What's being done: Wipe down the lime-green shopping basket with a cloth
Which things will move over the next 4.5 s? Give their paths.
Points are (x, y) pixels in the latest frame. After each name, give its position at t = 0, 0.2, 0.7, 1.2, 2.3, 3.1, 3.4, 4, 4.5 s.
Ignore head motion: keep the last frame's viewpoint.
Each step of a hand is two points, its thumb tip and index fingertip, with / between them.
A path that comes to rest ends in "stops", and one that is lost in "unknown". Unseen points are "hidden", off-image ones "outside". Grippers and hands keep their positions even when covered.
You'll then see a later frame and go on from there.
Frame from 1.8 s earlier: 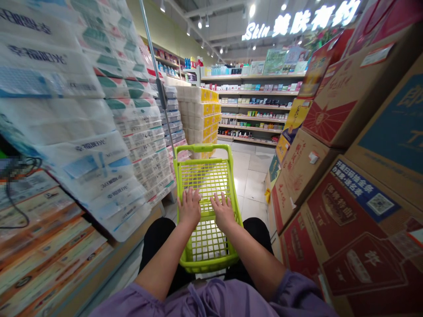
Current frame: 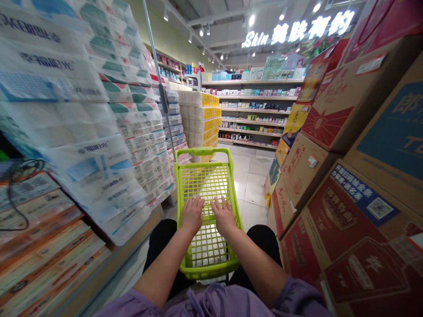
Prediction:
left hand: (199, 209)/(205, 201) (204, 212)/(213, 204) (198, 210)/(207, 201) (194, 188)/(199, 182) unknown
right hand: (221, 219)/(211, 202) (222, 218)/(212, 202) (222, 220)/(211, 203) (222, 222)/(212, 206) (222, 226)/(212, 210) (220, 228)/(210, 211) (221, 229)/(210, 211) stops

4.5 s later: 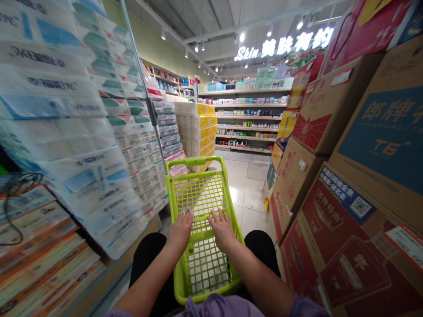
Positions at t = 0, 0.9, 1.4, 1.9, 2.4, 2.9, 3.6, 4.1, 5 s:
small white cloth: hidden (191, 218) hidden hidden hidden hidden (196, 210) (196, 216) (212, 187)
left hand: (184, 225)/(193, 215) (192, 232)/(196, 222) (205, 195)/(213, 188) (204, 191)/(213, 187) (192, 191)/(199, 186) (194, 206)/(202, 199) (199, 220)/(204, 212) (199, 228)/(206, 217) (207, 201)/(217, 192)

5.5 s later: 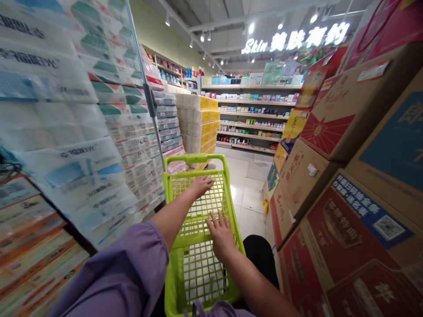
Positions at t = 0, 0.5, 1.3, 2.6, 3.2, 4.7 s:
small white cloth: hidden hidden hidden (193, 224) (225, 195) (202, 197)
left hand: (205, 188)/(215, 184) (183, 188)/(190, 180) (179, 206)/(187, 198) (193, 237)/(200, 228) (221, 204)/(231, 203) (203, 206)/(207, 202)

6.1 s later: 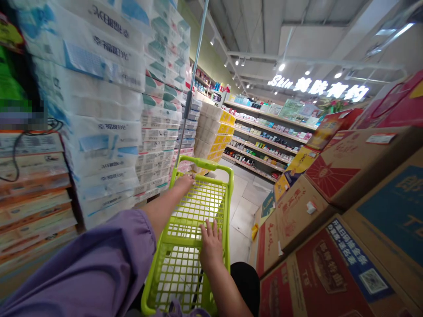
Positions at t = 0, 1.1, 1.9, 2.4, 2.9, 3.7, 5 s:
small white cloth: (191, 175) (177, 214) (177, 234) (182, 239) (184, 231) (185, 220) (186, 180)
left hand: (193, 182)/(196, 182) (179, 224)/(184, 218) (175, 246)/(185, 236) (177, 254)/(190, 245) unknown

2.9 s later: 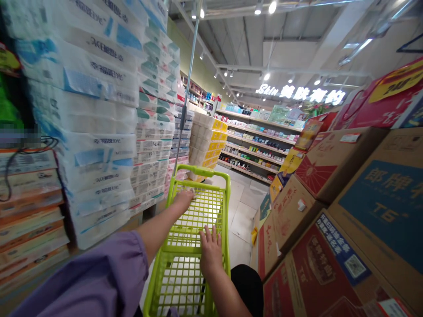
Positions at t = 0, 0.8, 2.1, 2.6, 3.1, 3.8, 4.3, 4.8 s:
small white cloth: (181, 240) (183, 228) (182, 188) (179, 210) (176, 228) (177, 237) (184, 231) (192, 226)

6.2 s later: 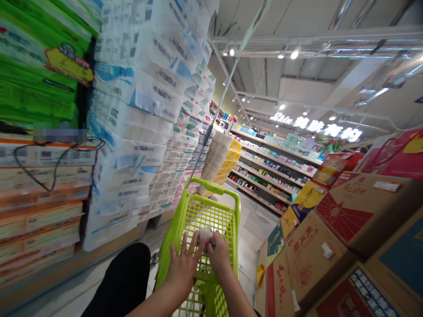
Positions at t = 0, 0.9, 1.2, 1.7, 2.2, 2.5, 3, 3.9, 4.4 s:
small white cloth: (205, 235) (213, 231) (208, 237) (216, 234) (216, 239) (219, 230) (217, 245) (211, 240) (214, 215)
lime-green shopping basket: (200, 263) (204, 265) (202, 261) (207, 265) (207, 273) (204, 273) stops
left hand: (195, 276)/(205, 243) (204, 279)/(208, 245) (201, 273)/(204, 241) (205, 278)/(209, 244) (205, 285)/(209, 252) (201, 288)/(208, 250) (204, 281)/(207, 251) (201, 268)/(208, 251) (201, 270)/(206, 251)
right hand: (209, 245)/(207, 232) (212, 239)/(207, 231) (211, 243)/(203, 236) (218, 244)/(211, 234) (221, 244)/(214, 236) (218, 236)/(213, 227) (223, 257)/(210, 240) (209, 250)/(202, 239) (220, 230)/(210, 216)

